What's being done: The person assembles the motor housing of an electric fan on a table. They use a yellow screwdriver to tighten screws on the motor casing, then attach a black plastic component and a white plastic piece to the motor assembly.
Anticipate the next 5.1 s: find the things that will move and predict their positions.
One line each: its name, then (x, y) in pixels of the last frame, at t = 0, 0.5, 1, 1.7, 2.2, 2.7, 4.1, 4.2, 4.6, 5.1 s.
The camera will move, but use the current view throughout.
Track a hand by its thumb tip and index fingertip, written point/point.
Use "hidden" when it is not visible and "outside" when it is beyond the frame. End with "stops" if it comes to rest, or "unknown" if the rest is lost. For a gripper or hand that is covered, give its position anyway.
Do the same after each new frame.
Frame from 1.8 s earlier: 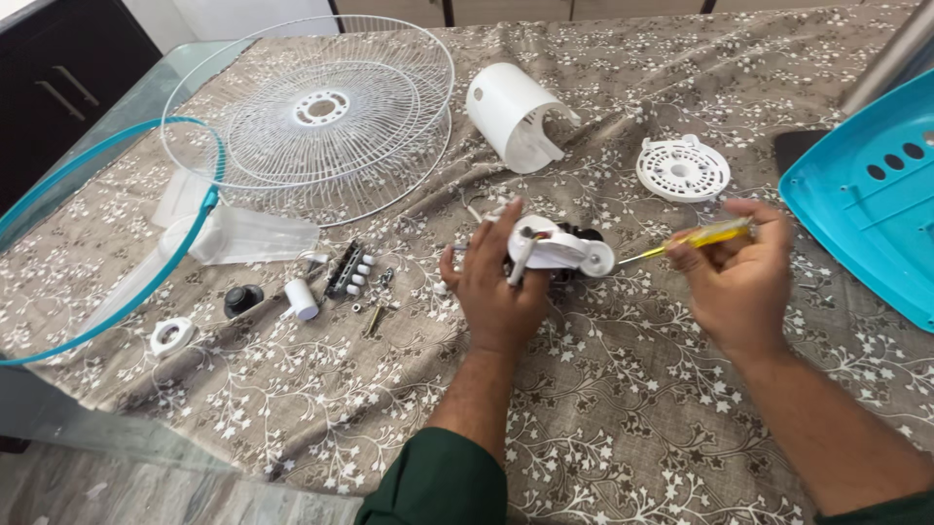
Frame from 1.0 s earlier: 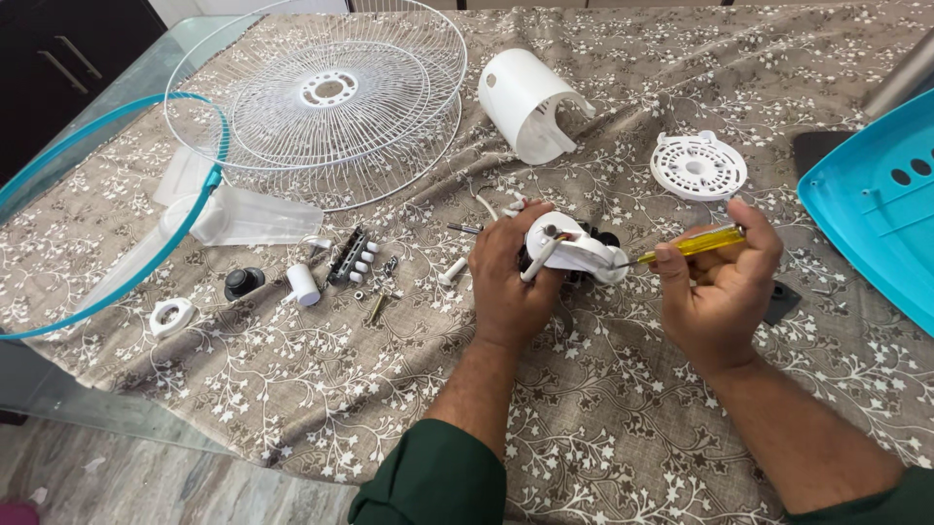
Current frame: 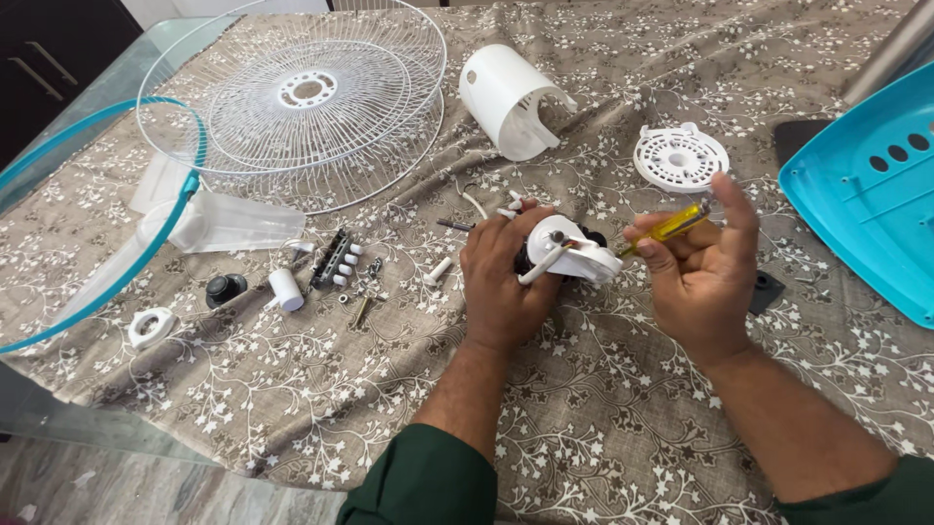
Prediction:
right hand: (644, 244)/(709, 187) (662, 232)/(703, 192) (650, 252)/(679, 219) (660, 250)/(685, 220) (646, 253)/(681, 221) (647, 249)/(699, 218) (655, 246)/(706, 206) (645, 253)/(704, 221) (653, 254)/(701, 211) (658, 248)/(707, 216)

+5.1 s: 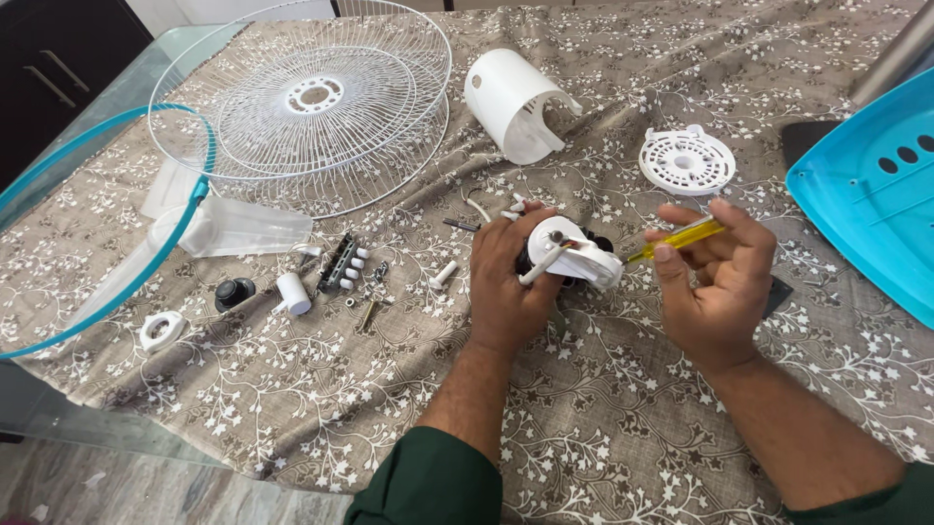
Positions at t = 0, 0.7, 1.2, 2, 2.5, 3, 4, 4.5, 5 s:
right hand: (662, 249)/(712, 217) (652, 238)/(692, 204) (653, 242)/(704, 206) (647, 261)/(701, 205) (652, 254)/(701, 207) (661, 254)/(703, 223) (652, 251)/(690, 210) (647, 256)/(687, 208) (653, 258)/(694, 215)

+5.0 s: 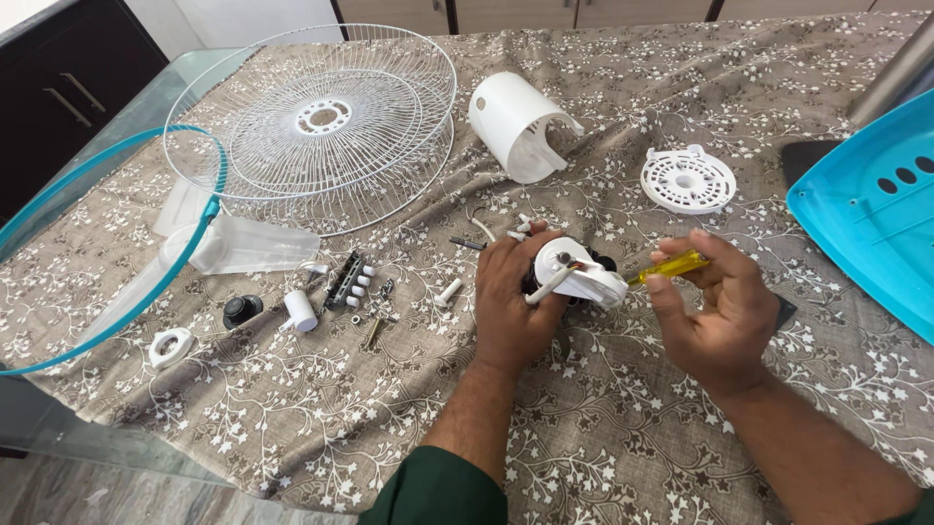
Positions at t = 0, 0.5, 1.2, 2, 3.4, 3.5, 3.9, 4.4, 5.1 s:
yellow screwdriver: (667, 268) (667, 267) (671, 269) (661, 263) (681, 256) (682, 255) (664, 268) (681, 260) (677, 266)
right hand: (657, 278)/(697, 236) (648, 282)/(699, 233) (655, 279)/(708, 249) (659, 276)/(693, 242) (686, 252)/(715, 230) (691, 250)/(724, 225) (675, 258)/(694, 239) (693, 249)/(724, 222) (680, 254)/(727, 235)

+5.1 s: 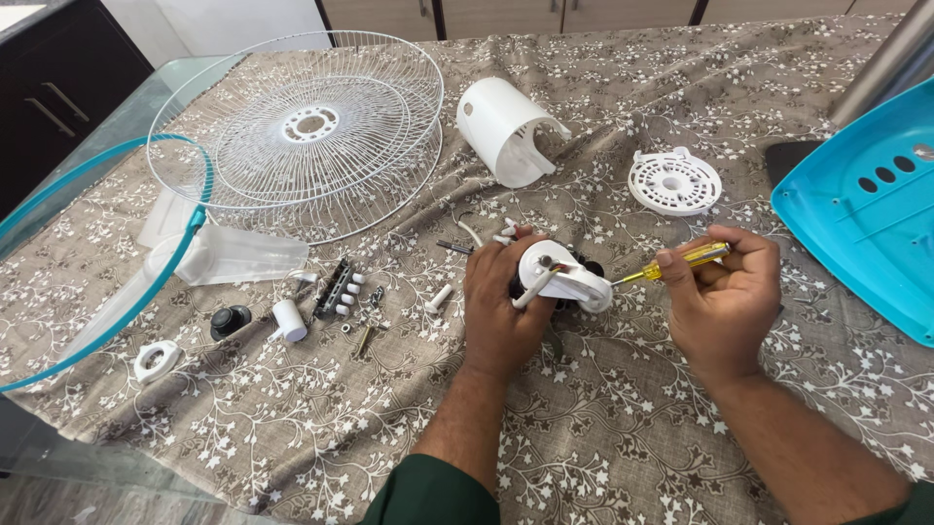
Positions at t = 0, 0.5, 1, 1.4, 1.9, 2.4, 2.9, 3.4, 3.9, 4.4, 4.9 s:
right hand: (667, 255)/(713, 235) (667, 258)/(711, 237) (663, 265)/(699, 232) (670, 267)/(716, 218) (655, 273)/(690, 222) (658, 283)/(682, 237) (661, 276)/(698, 243) (667, 276)/(690, 247) (658, 276)/(706, 258) (658, 266)/(693, 239) (685, 272)/(712, 251)

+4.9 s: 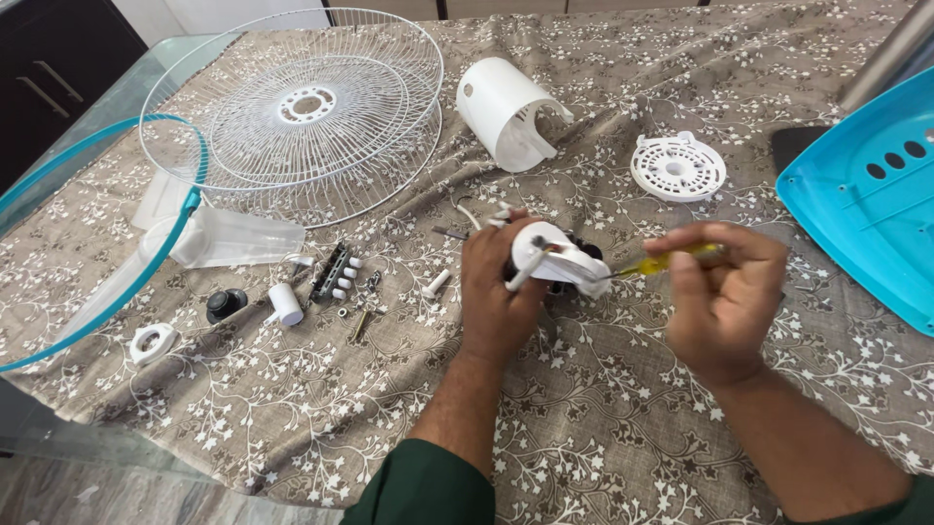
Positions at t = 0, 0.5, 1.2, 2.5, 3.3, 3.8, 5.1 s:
yellow screwdriver: (658, 264) (647, 289) (647, 289) (647, 289) (582, 343) (599, 326) (525, 269)
fan motor assembly with white bracket: (552, 262) (543, 268) (578, 269) (574, 224) stops
left hand: (543, 265)/(540, 226) (505, 260)/(497, 217) (532, 258)/(515, 232) (533, 260)/(505, 208) (502, 280)/(478, 252) (481, 311)/(453, 280) (495, 291)/(488, 280)
right hand: (683, 259)/(711, 237) (616, 287)/(617, 244) (573, 329)/(593, 259) (595, 308)/(612, 233) (555, 386)/(553, 329) (645, 285)/(667, 253) (614, 275)/(619, 241)

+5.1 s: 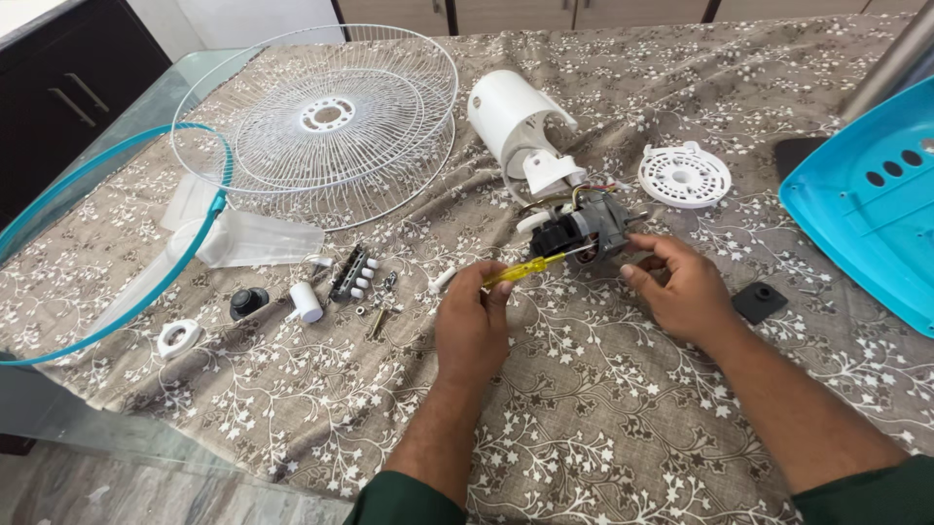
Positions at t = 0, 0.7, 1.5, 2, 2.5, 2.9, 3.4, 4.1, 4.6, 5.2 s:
yellow screwdriver: (537, 265) (516, 249) (522, 256) (528, 260) (529, 262) (540, 269) (560, 282) (559, 301) (559, 308) (559, 295)
fan motor assembly with white bracket: (582, 226) (583, 234) (580, 236) (584, 239) (584, 240) (589, 244) stops
left hand: (508, 284)/(501, 273) (489, 264)/(484, 252) (496, 270)/(491, 257) (504, 269)/(499, 259) (504, 269)/(497, 258) (514, 273)/(507, 259) (547, 300)/(528, 278) (550, 312)/(531, 340) (539, 298)/(531, 342) (561, 304)/(527, 312)
right hand: (624, 271)/(629, 239) (612, 275)/(648, 231) (589, 270)/(623, 205) (601, 272)/(621, 211) (600, 276)/(622, 215) (604, 281)/(623, 216) (607, 282)/(625, 219) (596, 293)/(620, 221) (595, 299)/(622, 227) (595, 297)/(624, 229)

